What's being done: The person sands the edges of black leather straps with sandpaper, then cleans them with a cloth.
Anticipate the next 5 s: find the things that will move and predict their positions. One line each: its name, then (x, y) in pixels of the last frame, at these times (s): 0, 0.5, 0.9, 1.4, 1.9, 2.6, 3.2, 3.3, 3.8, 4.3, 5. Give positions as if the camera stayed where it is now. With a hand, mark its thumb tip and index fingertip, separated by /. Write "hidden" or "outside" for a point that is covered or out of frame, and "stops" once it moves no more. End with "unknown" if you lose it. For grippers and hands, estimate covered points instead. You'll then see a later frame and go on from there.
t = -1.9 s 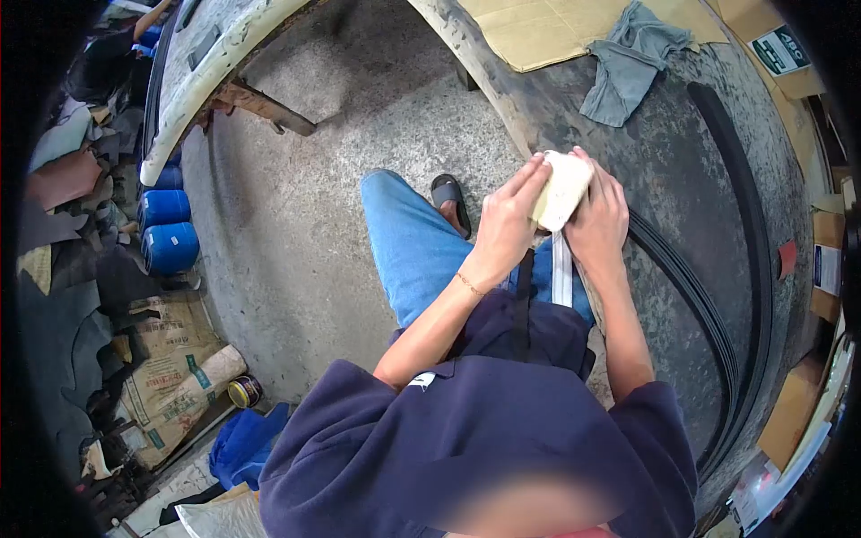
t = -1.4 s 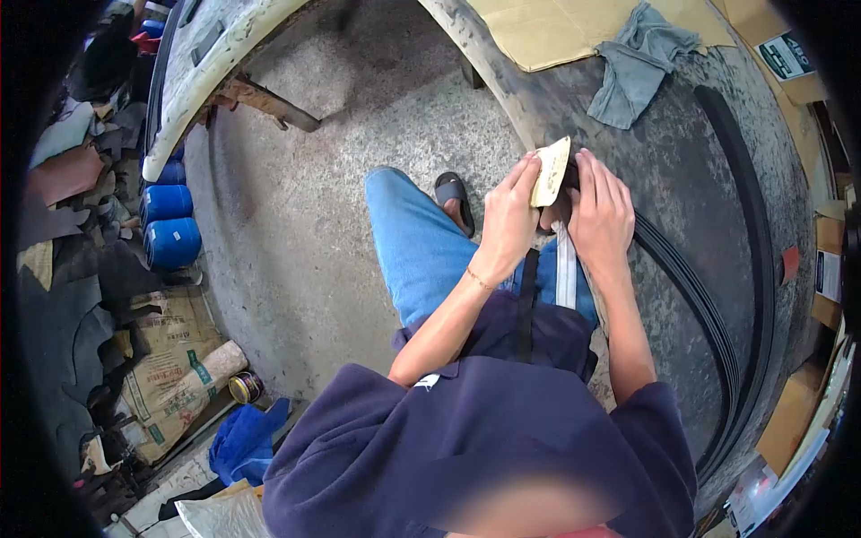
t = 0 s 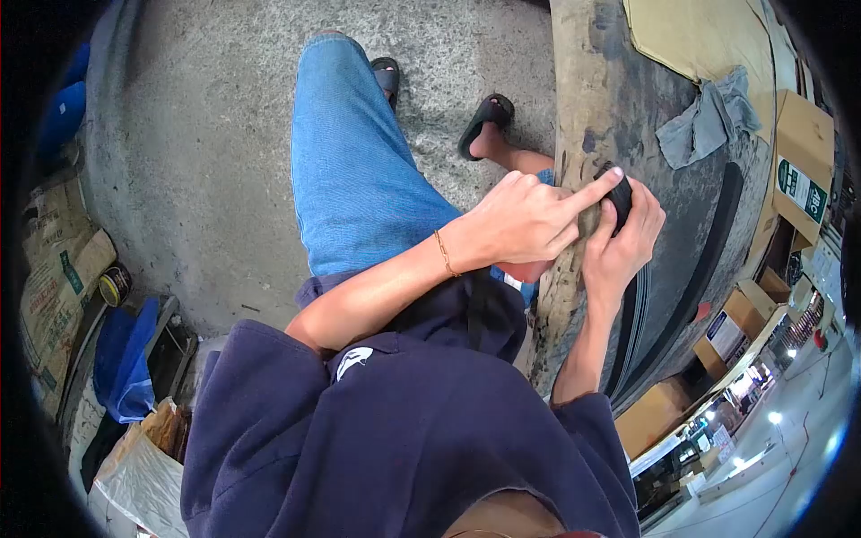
sandpaper sheet: (525, 269) (530, 262) (526, 260) (541, 256) (555, 258) (556, 257) (557, 256) (557, 256) (562, 258) (519, 253) (523, 230)
bundle of black leather straps: (638, 293) (640, 291) (640, 289) (628, 307) (621, 268) (623, 268) (624, 267) (624, 267) (625, 275) (621, 301) (605, 200)
left hand: (566, 218)/(611, 164) (563, 214)/(616, 169) (550, 205)/(592, 157) (598, 192)/(589, 177) (604, 188)/(583, 184) (603, 184)/(589, 179) (602, 182)/(587, 180) (601, 184)/(585, 180) (604, 186)/(588, 182) (570, 198)/(589, 156) (549, 180)/(576, 160)
right hand: (607, 196)/(627, 179) (603, 194)/(626, 175) (605, 196)/(627, 175) (594, 200)/(610, 167) (614, 197)/(580, 139) (608, 205)/(581, 149) (609, 204)/(582, 155) (607, 203)/(581, 155) (597, 206)/(604, 160) (590, 197)/(603, 165) (589, 192)/(609, 170)

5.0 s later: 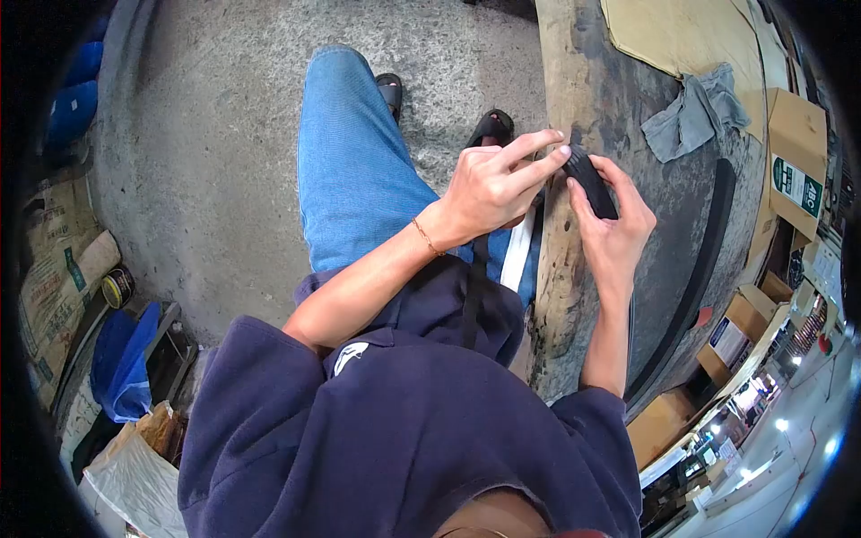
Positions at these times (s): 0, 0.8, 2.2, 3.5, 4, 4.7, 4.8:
sandpaper sheet: (515, 221) (479, 166) (576, 167) (582, 164) (550, 132) (571, 153) (567, 149)
bundle of black leather straps: (592, 188) (629, 314) (631, 317) (630, 322) (632, 327) (640, 322) (639, 322)
left hand: (538, 173)/(562, 151) (462, 87)/(451, 113) (541, 178)/(576, 149) (540, 185)/(580, 152) (538, 194)/(544, 122) (556, 198)/(600, 161) (557, 196)/(598, 160)
right hand: (577, 183)/(594, 159) (578, 182)/(595, 160) (586, 184)/(602, 157) (578, 184)/(620, 165) (582, 183)/(627, 168) (586, 184)/(636, 154) (585, 186)/(640, 154)

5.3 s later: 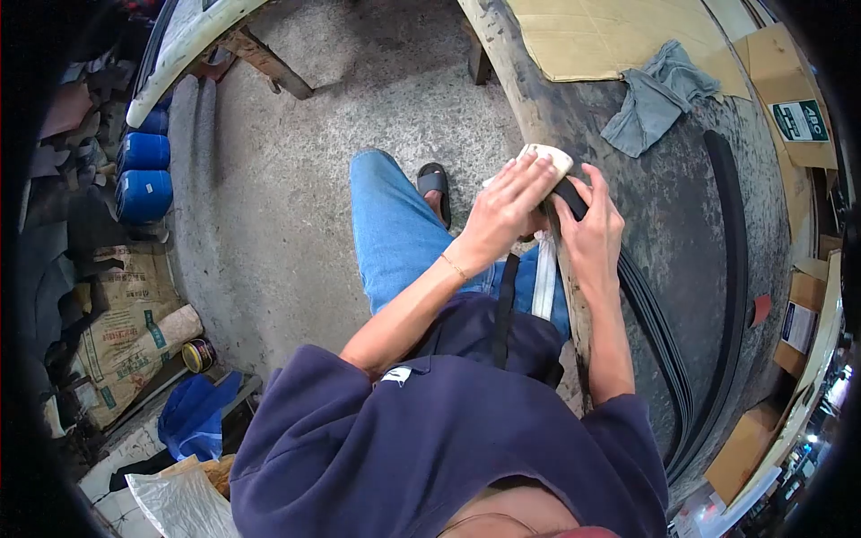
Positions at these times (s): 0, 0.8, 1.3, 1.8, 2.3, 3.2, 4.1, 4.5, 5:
sandpaper sheet: (543, 167) (538, 152) (526, 150) (569, 156) (535, 139) (608, 100) stops
bundle of black leather straps: (643, 296) (647, 304) (679, 272) (678, 264) (678, 270) (590, 227) (622, 265) (624, 263) (652, 297)
left hand: (524, 197)/(550, 170) (516, 188)/(548, 152) (493, 184)/(512, 143) (552, 197)/(576, 162) (512, 181)/(530, 146) (590, 216)/(565, 182) (573, 197)/(547, 173) (568, 198)/(544, 174) (560, 195)/(556, 184)
right hand: (558, 200)/(585, 163) (561, 193)/(586, 162) (597, 189)/(604, 166) (605, 190)/(608, 159) (601, 197)/(606, 171) (601, 250)/(603, 214) (579, 203)/(550, 184) (567, 206)/(546, 193) (563, 226)/(564, 197)

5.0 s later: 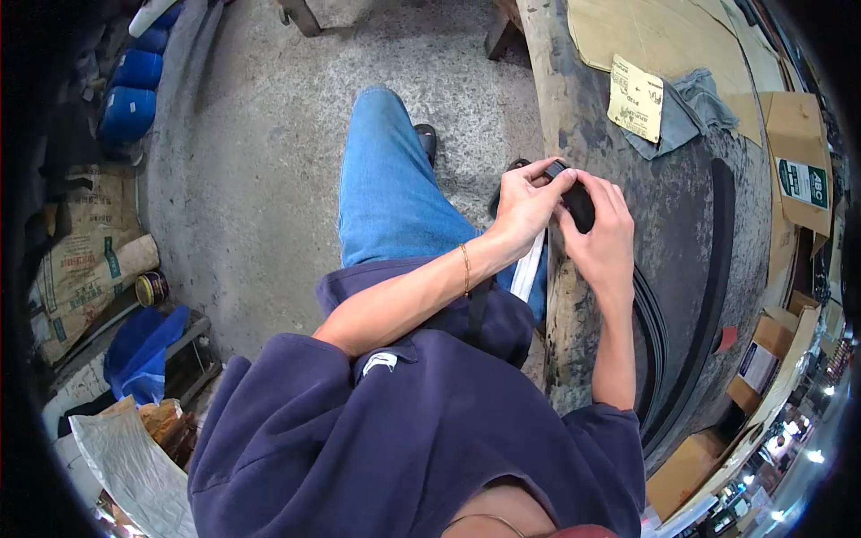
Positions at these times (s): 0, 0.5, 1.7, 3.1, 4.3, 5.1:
bundle of black leather straps: (646, 296) (644, 290) (654, 297) (658, 307) stops
left hand: (572, 173)/(568, 163) (553, 188)/(542, 147) (533, 204)/(547, 164) (516, 192)/(545, 161) (520, 196)/(548, 157) (657, 153)/(665, 92)

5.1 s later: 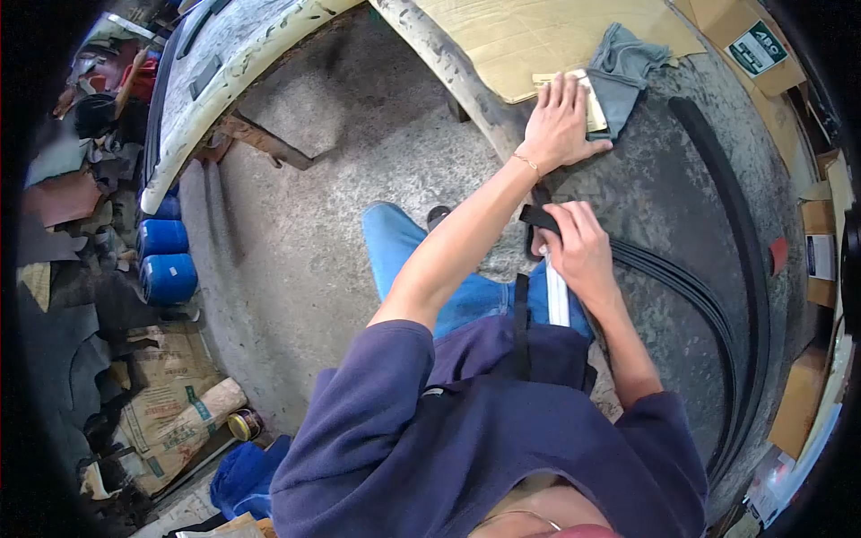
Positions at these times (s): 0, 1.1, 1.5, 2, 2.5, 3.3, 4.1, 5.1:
sandpaper sheet: (576, 100) (516, 204) (517, 201) (526, 204) (510, 196) (510, 196) (535, 193) (565, 85)
bundle of black leather straps: (671, 274) (650, 265) (651, 266) (657, 268) (659, 269) (657, 266) (660, 268) (653, 267)
grey cloth: (620, 75) (583, 96) stops
left hand: (608, 139)/(581, 81) (502, 241)/(515, 204) (500, 247)/(509, 210) (528, 242)/(538, 209) (494, 233)/(505, 198) (496, 230)/(501, 199) (511, 240)/(527, 204) (523, 170)/(512, 164)

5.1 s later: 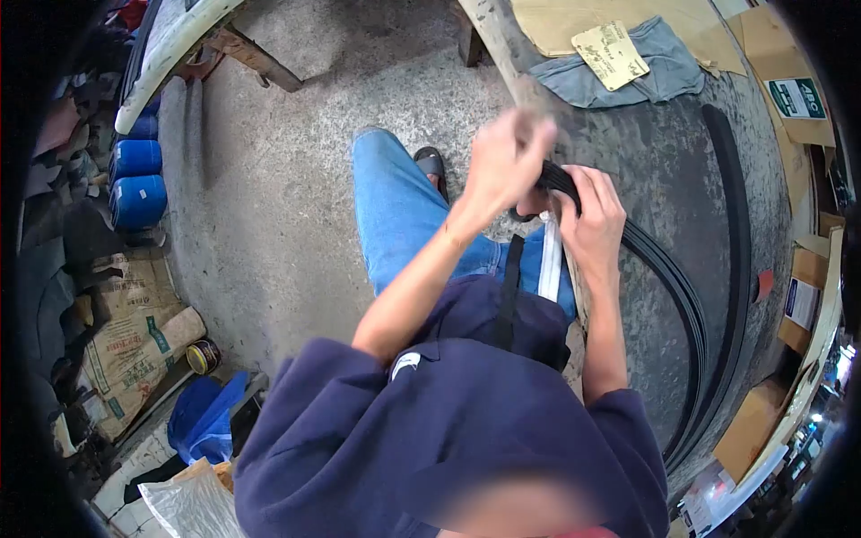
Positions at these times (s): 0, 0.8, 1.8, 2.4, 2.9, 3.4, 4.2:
bundle of black leather straps: (663, 266) (647, 259) (644, 263) (641, 262) (650, 260) stops
left hand: (551, 128)/(536, 119) (548, 155)/(557, 176) (537, 159)/(554, 183) (556, 159)/(556, 187) (540, 163)/(558, 191) (555, 190)/(558, 197) (537, 181)/(556, 190)

